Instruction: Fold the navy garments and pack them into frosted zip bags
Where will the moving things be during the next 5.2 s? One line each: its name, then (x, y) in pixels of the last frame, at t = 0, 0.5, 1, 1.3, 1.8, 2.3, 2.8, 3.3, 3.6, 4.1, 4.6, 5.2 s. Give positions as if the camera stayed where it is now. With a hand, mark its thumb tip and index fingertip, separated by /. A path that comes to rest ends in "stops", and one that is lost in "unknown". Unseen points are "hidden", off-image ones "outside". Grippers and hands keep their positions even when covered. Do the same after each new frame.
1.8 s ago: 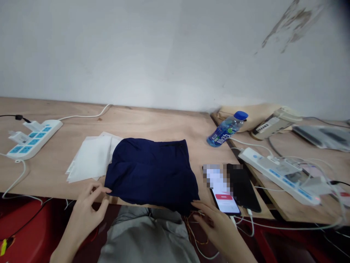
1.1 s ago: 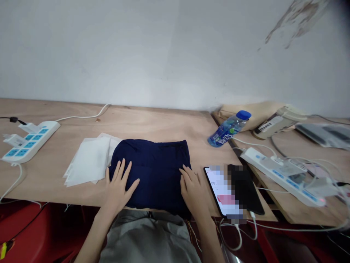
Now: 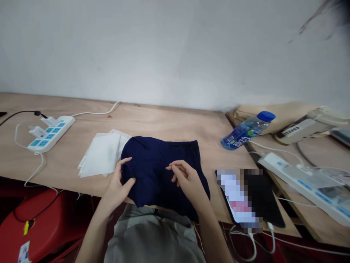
navy garment: (147, 179) (139, 178) (148, 177) (173, 178) (174, 177) (174, 178) (154, 174) (151, 176) (155, 178) (157, 172) (157, 172) (169, 172)
frosted zip bag: (100, 154) (100, 154) (100, 154) (100, 154) (100, 154) (100, 154) (100, 154) (100, 154) (100, 154) (100, 154) (99, 151) (106, 141)
left hand: (134, 175)/(131, 158) (120, 170)/(116, 157) (126, 173)/(128, 170) (160, 175)/(165, 169) (171, 185)/(169, 161) (169, 179)/(167, 162) (157, 160)/(154, 153) (153, 161)/(156, 159) (154, 174)/(159, 161) (129, 162)/(129, 156) (116, 157)/(113, 159) (97, 146)/(98, 141)
right hand: (172, 165)/(171, 167) (153, 175)/(156, 177) (163, 166)/(162, 168) (189, 167)/(187, 164) (187, 164)/(190, 169) (186, 172)/(189, 170) (159, 191)/(153, 172) (154, 196)/(150, 181) (159, 192)/(153, 182) (162, 171)/(168, 173) (160, 171)/(166, 172) (175, 174)/(177, 169)

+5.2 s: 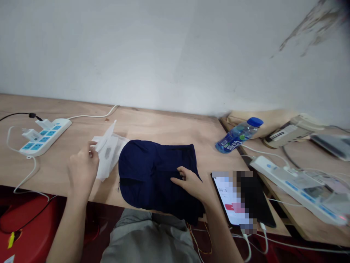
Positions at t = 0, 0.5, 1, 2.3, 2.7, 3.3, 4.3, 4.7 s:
navy garment: (167, 175) (169, 175) (170, 174) (173, 165) (171, 161) (167, 155) (162, 156) (162, 156)
frosted zip bag: (104, 145) (163, 144) (172, 152) (170, 151) (170, 152) (168, 152) (162, 154) (162, 153)
left hand: (95, 150)/(96, 144) (150, 151)/(159, 143) (155, 166)/(170, 155) (158, 169)/(175, 151) (157, 170)/(175, 152) (158, 164)/(168, 152) (176, 175)/(184, 168) (177, 170)/(180, 169)
right hand: (173, 177)/(175, 173) (180, 182)/(174, 171) (176, 170)/(175, 163) (176, 163)/(184, 168) (175, 172)/(165, 161) (166, 160)/(162, 155) (186, 174)/(179, 168) (185, 174)/(178, 172)

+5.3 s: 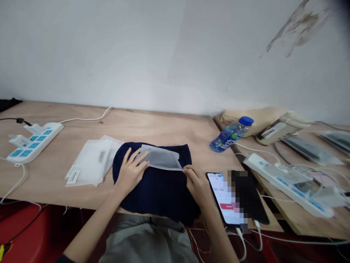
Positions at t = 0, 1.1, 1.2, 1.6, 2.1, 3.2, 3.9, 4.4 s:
navy garment: (162, 159) (160, 161) (162, 162) (161, 160) (160, 127) stops
frosted zip bag: (161, 158) (159, 161) (161, 161) (160, 161) (159, 127) stops
navy garment: (156, 183) (156, 183) (156, 183) (156, 183) (156, 183) (156, 179) (158, 172) (159, 185)
left hand: (146, 165)/(148, 165) (159, 168)/(161, 153) (160, 169)/(161, 153) (146, 157)/(148, 150) (137, 153)/(138, 149) (125, 140)/(125, 140) (113, 174)/(112, 176) (154, 178)/(158, 166)
right hand: (187, 172)/(181, 171) (167, 161)/(169, 152) (171, 158)/(176, 155) (171, 154)/(176, 159) unknown

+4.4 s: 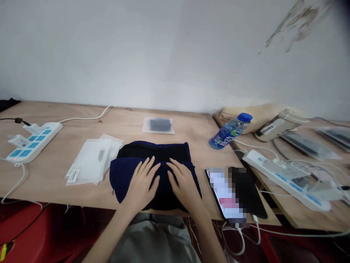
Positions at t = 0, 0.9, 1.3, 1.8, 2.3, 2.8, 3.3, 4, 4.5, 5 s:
navy garment: (159, 181) (148, 177) (132, 174) (124, 178) (166, 179) (156, 180) (148, 178) (148, 177) (146, 175) (155, 174)
frosted zip bag with label: (90, 161) (90, 161) (90, 161) (90, 161) (90, 161) (90, 161) (90, 161) (90, 161) (88, 158) (100, 144)
left hand: (154, 176)/(158, 163) (177, 192)/(169, 170) (130, 167)/(128, 159) (112, 174)/(107, 165) (160, 179)/(165, 175) (158, 160)/(157, 173) (146, 163)/(146, 163) (147, 183)/(149, 166) (102, 165)/(98, 162) (92, 151)/(93, 147)
right hand: (173, 173)/(168, 164) (172, 160)/(175, 162) (172, 157)/(167, 158) (143, 172)/(149, 177) (183, 175)/(183, 176) (164, 190)/(162, 172) (150, 199)/(145, 187) (155, 172)/(161, 176) (153, 170)/(162, 178) (162, 170)/(165, 172)

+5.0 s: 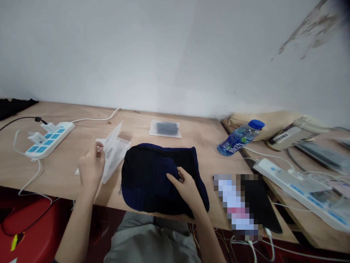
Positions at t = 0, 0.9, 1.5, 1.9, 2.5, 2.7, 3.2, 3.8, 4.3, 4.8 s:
navy garment: (166, 177) (173, 179) (172, 173) (168, 170) (166, 160) (163, 158) (162, 160) (162, 161) (162, 161) (159, 164)
frosted zip bag with label: (111, 145) (165, 156) (168, 157) (166, 157) (165, 158) (162, 157) (161, 161) (162, 162) (162, 161) (159, 164)
left hand: (102, 151)/(104, 147) (151, 171)/(165, 158) (158, 179)/(171, 164) (154, 173)/(166, 159) (157, 175)/(170, 163) (154, 172)/(163, 163) (144, 171)/(143, 178) (145, 173)/(142, 181) (140, 171)/(137, 179) (137, 170)/(140, 182)
right hand: (169, 174)/(172, 175) (177, 177)/(173, 165) (179, 164)/(179, 159) (175, 172)/(175, 165) (162, 166)/(161, 161) (159, 168)/(156, 162) (159, 181)/(150, 168) (152, 179)/(148, 177) (176, 175)/(169, 172) (180, 175)/(173, 163)

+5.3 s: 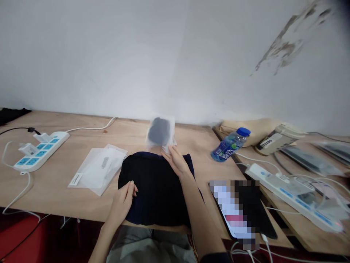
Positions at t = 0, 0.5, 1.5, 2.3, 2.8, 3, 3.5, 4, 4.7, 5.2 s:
black garment: (158, 190) (158, 190) (164, 194) (165, 203) (166, 199) (170, 200) (149, 199) (139, 200) (164, 193) (151, 190)
left hand: (134, 183)/(137, 192) (135, 166)/(137, 166) (135, 155)/(137, 155) (128, 199)/(132, 195) (130, 177)/(132, 173) (139, 179)/(141, 175) (144, 185)/(140, 176) (123, 191)/(122, 184) (160, 184)/(160, 186) (148, 177)/(145, 169)
right hand: (169, 145)/(164, 142) (176, 161)/(170, 158) (187, 161)/(185, 160) (197, 203)/(190, 197) (196, 184)/(194, 184) (192, 178)/(192, 180) (168, 173)/(165, 171) (152, 195)/(158, 200) (172, 196)/(174, 175) (162, 212)/(150, 196)

